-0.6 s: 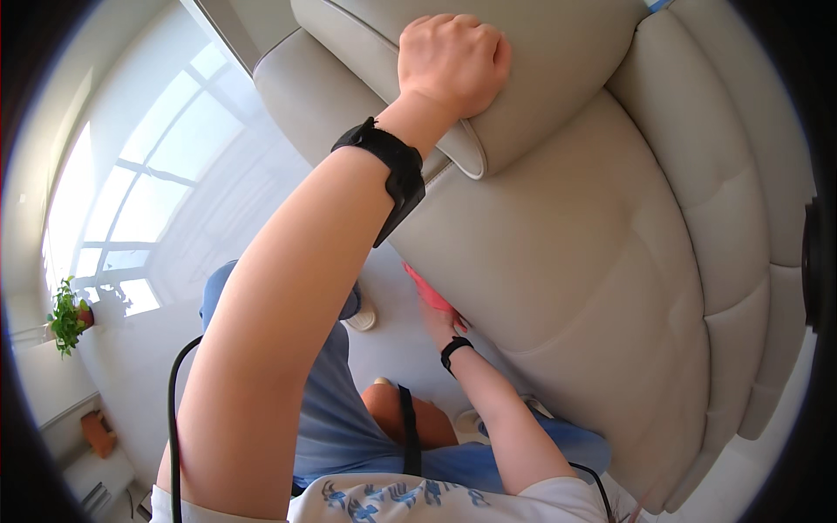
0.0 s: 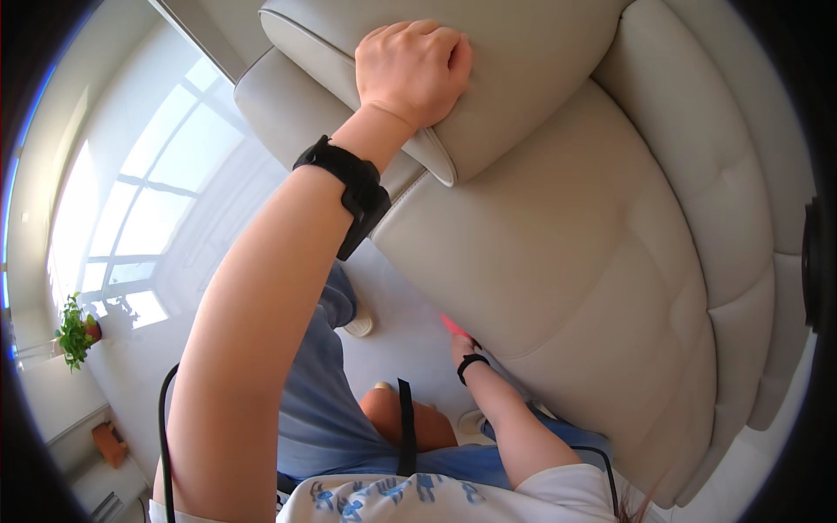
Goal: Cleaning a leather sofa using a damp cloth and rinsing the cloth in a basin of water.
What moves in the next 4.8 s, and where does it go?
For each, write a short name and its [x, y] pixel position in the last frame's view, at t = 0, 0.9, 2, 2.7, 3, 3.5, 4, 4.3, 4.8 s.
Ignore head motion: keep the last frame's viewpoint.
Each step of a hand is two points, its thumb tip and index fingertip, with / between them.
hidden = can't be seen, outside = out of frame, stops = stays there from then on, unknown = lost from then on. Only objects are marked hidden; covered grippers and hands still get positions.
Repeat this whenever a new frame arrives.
red cloth: [451, 326] [528, 371] [655, 510] [599, 521] [596, 511] [582, 521] outside outside outside
left hand: [459, 35]/[440, 53] [484, 70]/[468, 64] [646, 509]/[669, 504] outside [592, 514]/[599, 518] [580, 522]/outside outside outside outside
right hand: [457, 344]/[459, 335] [558, 366]/[556, 347] outside/[659, 514] outside outside outside unknown

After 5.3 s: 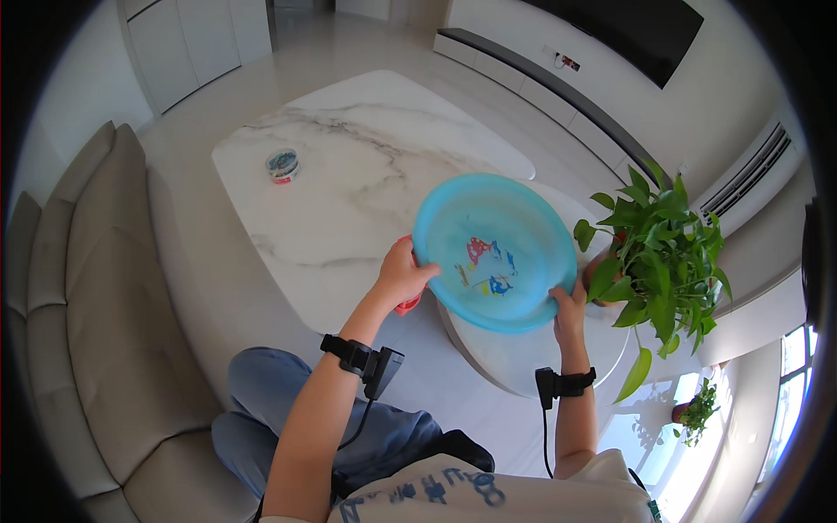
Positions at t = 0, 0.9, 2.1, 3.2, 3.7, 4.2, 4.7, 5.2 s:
red cloth: [408, 301] [264, 298] [230, 277] [329, 258] [323, 261] [341, 269] [334, 264] [334, 262]
blue plastic basin: [494, 252] [334, 248] [317, 251] [310, 251] stops
left hand: [436, 264]/[430, 251] [278, 268]/[274, 253] [229, 265]/[223, 250] [315, 252]/[314, 238] [292, 243]/[293, 236] [310, 285]/[311, 279] [310, 263]/[309, 257] [316, 237]/[323, 242]
right hand: [554, 284]/[559, 270] [396, 264]/[403, 257] [346, 292]/[344, 288] [337, 234]/[338, 217] [349, 238]/[344, 223] [355, 262]/[353, 253] [344, 235]/[341, 230] [334, 250]/[341, 243]

